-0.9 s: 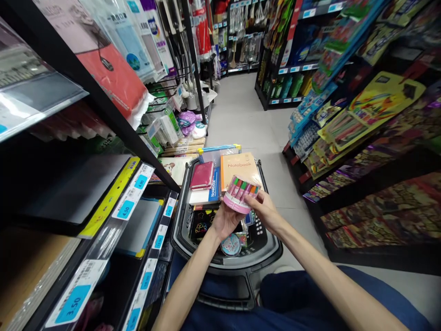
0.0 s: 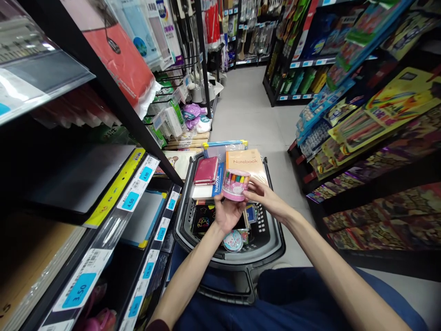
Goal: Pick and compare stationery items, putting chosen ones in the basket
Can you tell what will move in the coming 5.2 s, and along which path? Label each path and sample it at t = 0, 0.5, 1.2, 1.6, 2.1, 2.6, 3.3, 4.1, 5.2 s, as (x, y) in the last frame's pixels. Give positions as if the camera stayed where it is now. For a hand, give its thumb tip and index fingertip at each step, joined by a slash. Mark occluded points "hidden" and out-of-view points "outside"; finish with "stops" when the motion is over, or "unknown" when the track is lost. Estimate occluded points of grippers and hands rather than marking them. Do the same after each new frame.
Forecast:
pink tub of colored markers: (235, 185) (235, 187) (236, 186) (237, 187) (237, 186) (237, 186) (236, 186) (237, 186) (248, 184)
left hand: (225, 191)/(237, 186) (226, 192)/(241, 189) (226, 191)/(238, 186) (227, 192)/(240, 187) (226, 191)/(240, 188) (227, 191)/(240, 188) (225, 191)/(240, 188) (226, 191)/(240, 187) (238, 193)/(240, 189)
right hand: (244, 192)/(238, 177) (244, 188)/(240, 179) (245, 187)/(241, 179) (245, 187)/(242, 181) (244, 189)/(248, 185) (244, 189)/(247, 185) (242, 188)/(245, 184) (242, 190)/(247, 185) (246, 186)/(254, 172)

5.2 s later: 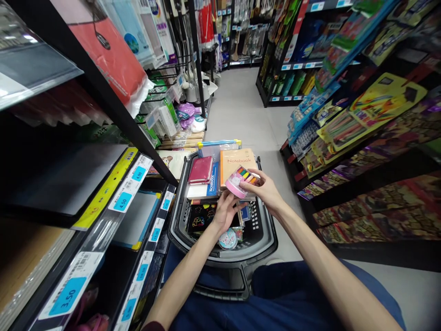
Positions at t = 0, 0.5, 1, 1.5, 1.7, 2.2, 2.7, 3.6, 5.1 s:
left hand: (232, 192)/(234, 188) (233, 196)/(231, 185) (233, 195)/(238, 189) (234, 196)/(238, 191) (235, 196)/(239, 193) stops
right hand: (240, 184)/(247, 171) (237, 185)/(241, 172) (243, 173)/(242, 179) stops

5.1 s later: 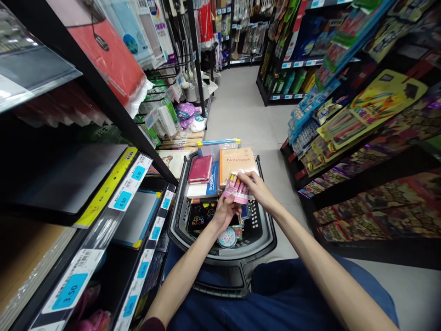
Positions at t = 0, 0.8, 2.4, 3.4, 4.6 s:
left hand: (234, 195)/(236, 193) (239, 200)/(234, 195) (242, 203)/(236, 198) (240, 203)/(233, 196) (247, 211)/(223, 189)

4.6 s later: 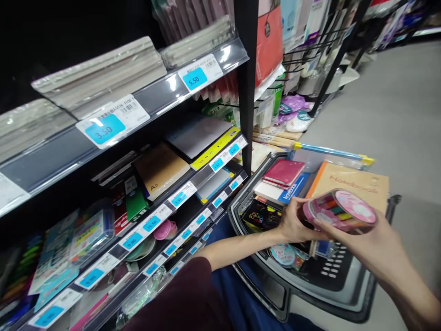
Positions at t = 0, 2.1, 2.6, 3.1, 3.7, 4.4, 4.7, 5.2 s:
pink tub of colored markers: (338, 213) (190, 203) (191, 201) stops
blue tub of colored markers: (284, 254) (284, 254) (284, 254) (284, 254) (279, 249) (298, 233) (288, 222) (282, 220)
left hand: (339, 243)/(311, 201) (194, 211)/(181, 198) (211, 203)/(204, 192) (267, 218)/(280, 211) (266, 217)/(278, 211) (274, 237)/(281, 216) (280, 241)/(276, 205) (274, 232)/(277, 207)

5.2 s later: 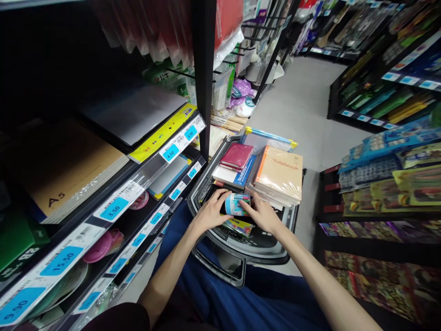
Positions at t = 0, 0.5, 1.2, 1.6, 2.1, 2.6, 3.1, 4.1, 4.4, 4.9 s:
right hand: (242, 201)/(246, 194) (239, 204)/(244, 199) (239, 207)/(244, 202) stops

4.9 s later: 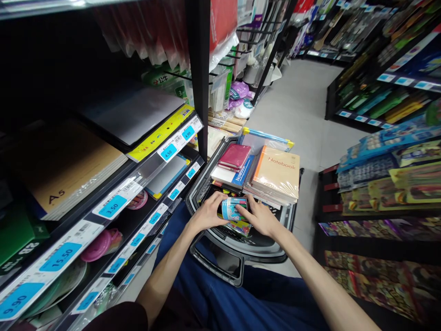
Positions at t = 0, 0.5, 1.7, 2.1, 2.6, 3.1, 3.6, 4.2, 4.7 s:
blue tub of colored markers: (234, 209) (235, 209) (233, 203) stops
left hand: (229, 221)/(231, 200) (230, 220)/(231, 199) (230, 212)/(225, 205) (232, 208)/(223, 209) (231, 207)/(223, 209) (232, 207)/(225, 209) (233, 213)/(227, 204) (232, 214)/(227, 204) (231, 215)/(227, 196)
right hand: (237, 205)/(243, 202) (237, 205)/(243, 202) (236, 207)/(235, 199) (235, 199)/(235, 199) (235, 199)/(235, 199) (235, 200)/(235, 199) (235, 200)/(235, 198) (235, 202)/(236, 197) (233, 208)/(237, 193)

